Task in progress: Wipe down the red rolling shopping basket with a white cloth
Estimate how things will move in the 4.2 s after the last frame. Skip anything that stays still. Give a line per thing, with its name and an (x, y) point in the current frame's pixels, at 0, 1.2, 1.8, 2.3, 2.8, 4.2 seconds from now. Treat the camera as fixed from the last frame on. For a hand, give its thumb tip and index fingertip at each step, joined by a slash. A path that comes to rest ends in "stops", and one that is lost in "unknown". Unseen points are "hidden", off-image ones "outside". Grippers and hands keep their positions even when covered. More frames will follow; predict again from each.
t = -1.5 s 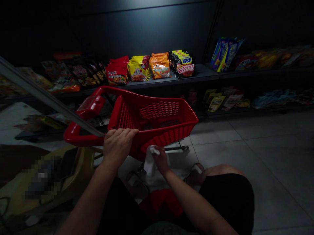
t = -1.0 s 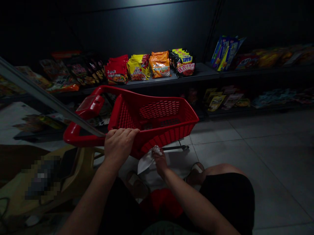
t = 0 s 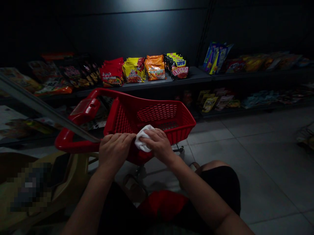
red rolling shopping basket: (141, 125) (137, 130) (143, 138) (158, 145) (162, 148) (157, 147)
white cloth: (144, 138) (153, 180) (147, 198) (136, 176) (143, 157) (136, 142)
left hand: (130, 141)/(135, 136) (116, 132)/(99, 123) (118, 126)/(114, 119) (126, 136)/(128, 130) (130, 142)/(131, 135) (125, 146)/(123, 136)
right hand: (146, 146)/(139, 141) (158, 169)/(149, 162) (154, 189)/(141, 180) (139, 161)/(133, 156) (138, 155)/(135, 147) (132, 137)/(131, 135)

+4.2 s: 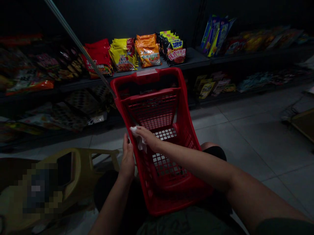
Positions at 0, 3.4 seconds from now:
white cloth: (139, 138) (145, 150)
left hand: (129, 144)/(125, 133) (128, 127)/(123, 114)
right hand: (135, 133)/(133, 131) (141, 142)/(139, 131)

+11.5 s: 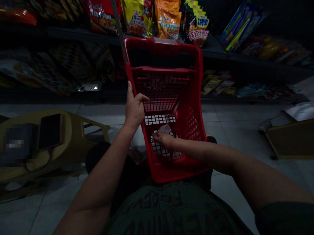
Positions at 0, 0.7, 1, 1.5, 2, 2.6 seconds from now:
red rolling shopping basket: (169, 114) (171, 123) (172, 123) (171, 122) stops
white cloth: (163, 131) (157, 95) (148, 82) (148, 80) (153, 81) (165, 79)
left hand: (146, 100)/(150, 97) (141, 101)/(149, 102) (141, 102)/(148, 103) (142, 100)/(150, 101) (141, 101)/(149, 102) (140, 102)/(147, 103)
right hand: (160, 143)/(156, 140) (156, 101)/(152, 98) (153, 89)/(146, 82) (146, 90)/(143, 79) (154, 89)/(152, 80) (155, 90)/(163, 79)

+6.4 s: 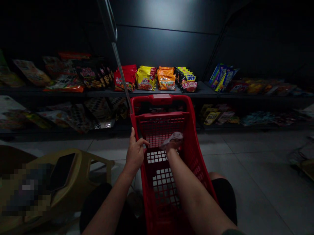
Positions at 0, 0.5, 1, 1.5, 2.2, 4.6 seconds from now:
red rolling shopping basket: (168, 161) (169, 162) (169, 167) (171, 169) (171, 169) (169, 163)
white cloth: hidden hidden hidden (172, 156) (165, 149) (173, 138)
left hand: (143, 143)/(149, 145) (142, 144)/(148, 145) (143, 141)/(144, 130) (167, 149)/(163, 136) (152, 133)/(151, 128) (145, 142)/(135, 125)

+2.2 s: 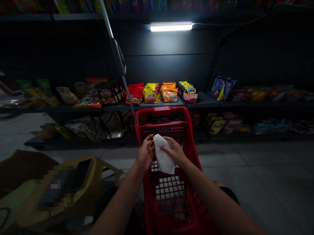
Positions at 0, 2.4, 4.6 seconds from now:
red rolling shopping basket: (170, 172) (170, 168) (171, 165)
white cloth: (164, 154) (175, 146) (146, 136)
left hand: (153, 140)/(152, 136) (148, 149)/(140, 134) (148, 149)/(140, 133)
right hand: (163, 147)/(164, 137) (175, 139)/(174, 139) (146, 138)/(147, 133)

